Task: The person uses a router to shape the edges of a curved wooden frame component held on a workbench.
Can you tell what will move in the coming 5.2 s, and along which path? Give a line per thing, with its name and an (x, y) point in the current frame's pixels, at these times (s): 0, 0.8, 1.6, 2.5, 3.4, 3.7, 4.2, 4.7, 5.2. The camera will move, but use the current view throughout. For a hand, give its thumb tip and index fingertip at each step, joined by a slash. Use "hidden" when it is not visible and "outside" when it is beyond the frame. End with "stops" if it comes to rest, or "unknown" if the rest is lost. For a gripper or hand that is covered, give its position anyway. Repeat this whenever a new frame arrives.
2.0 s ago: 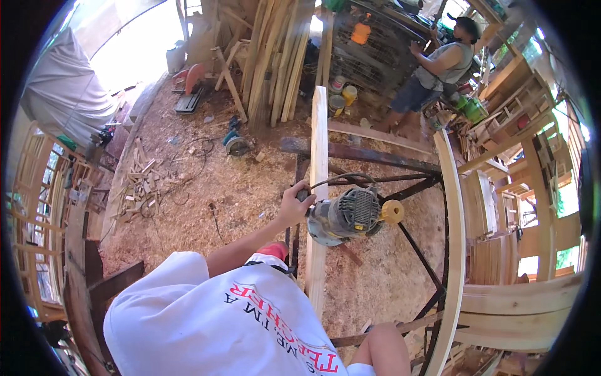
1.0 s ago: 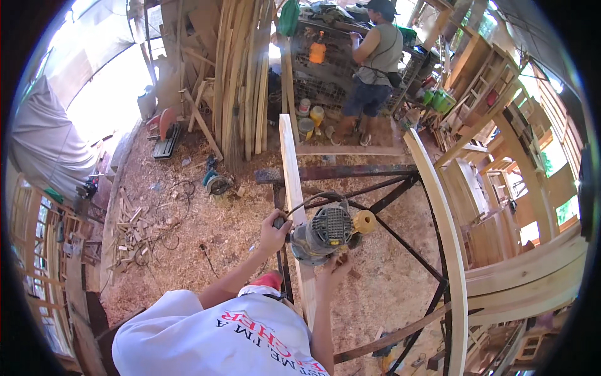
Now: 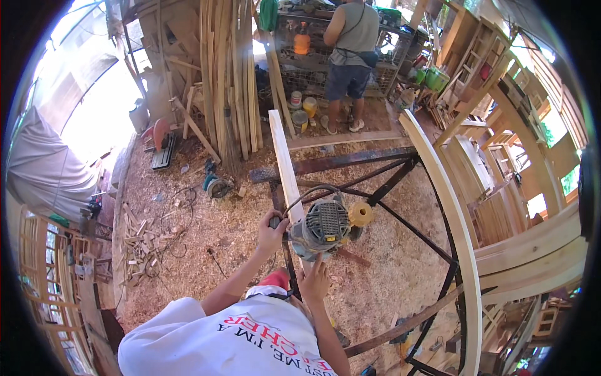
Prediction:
grey and yellow electric router: (319, 227) (319, 228) (304, 217) (300, 209) (304, 215) stops
left hand: (287, 220)/(281, 220) (285, 221)/(280, 221) (279, 212)/(274, 213) (275, 208)/(270, 208) (277, 209)/(269, 200) (275, 207)/(269, 205) stops
right hand: (303, 271)/(324, 253) (304, 271)/(323, 253) (296, 268)/(317, 249) stops

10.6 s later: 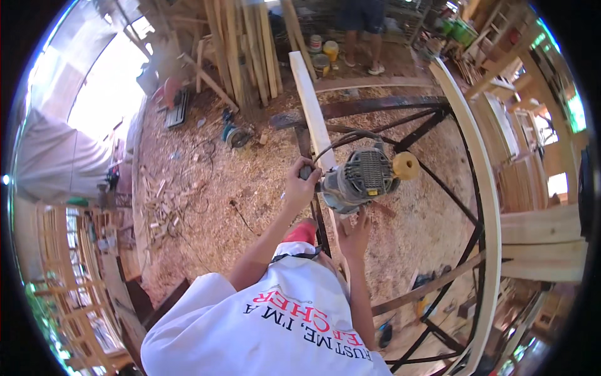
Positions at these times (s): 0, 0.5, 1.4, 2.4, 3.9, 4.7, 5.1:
grey and yellow electric router: (358, 180) (353, 176) (348, 173) (350, 173) (343, 168) (335, 157) (337, 158)
left hand: (318, 170)/(312, 168) (316, 167)/(310, 166) (311, 166)/(306, 165) (313, 164)/(308, 165) (307, 162)/(304, 162) (308, 155)/(302, 156) (309, 157)/(302, 157)
right hand: (343, 222)/(357, 210) (380, 199)/(386, 191) (373, 196)/(380, 192) (374, 194)/(380, 190) (360, 197)/(372, 195) (322, 214)/(342, 206) (322, 216)/(342, 205)

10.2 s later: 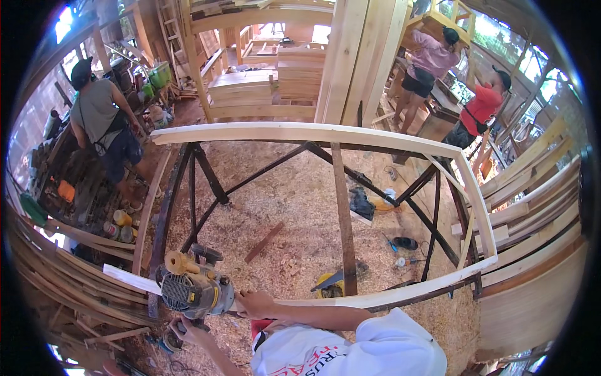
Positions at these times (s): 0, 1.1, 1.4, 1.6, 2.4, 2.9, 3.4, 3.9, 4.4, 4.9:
grey and yellow electric router: (193, 290) (192, 291) (192, 291) (193, 291) (202, 290) (202, 287) (200, 287) (199, 289) (200, 289) (209, 283)
left hand: (179, 316)/(179, 318) (178, 317)/(177, 319) (179, 316)/(178, 318) (179, 315)/(180, 318) (187, 314)/(187, 318) (187, 313)/(186, 317) (187, 314)/(185, 317) (186, 314)/(185, 318) (187, 316)/(186, 319) (191, 312)/(189, 316)

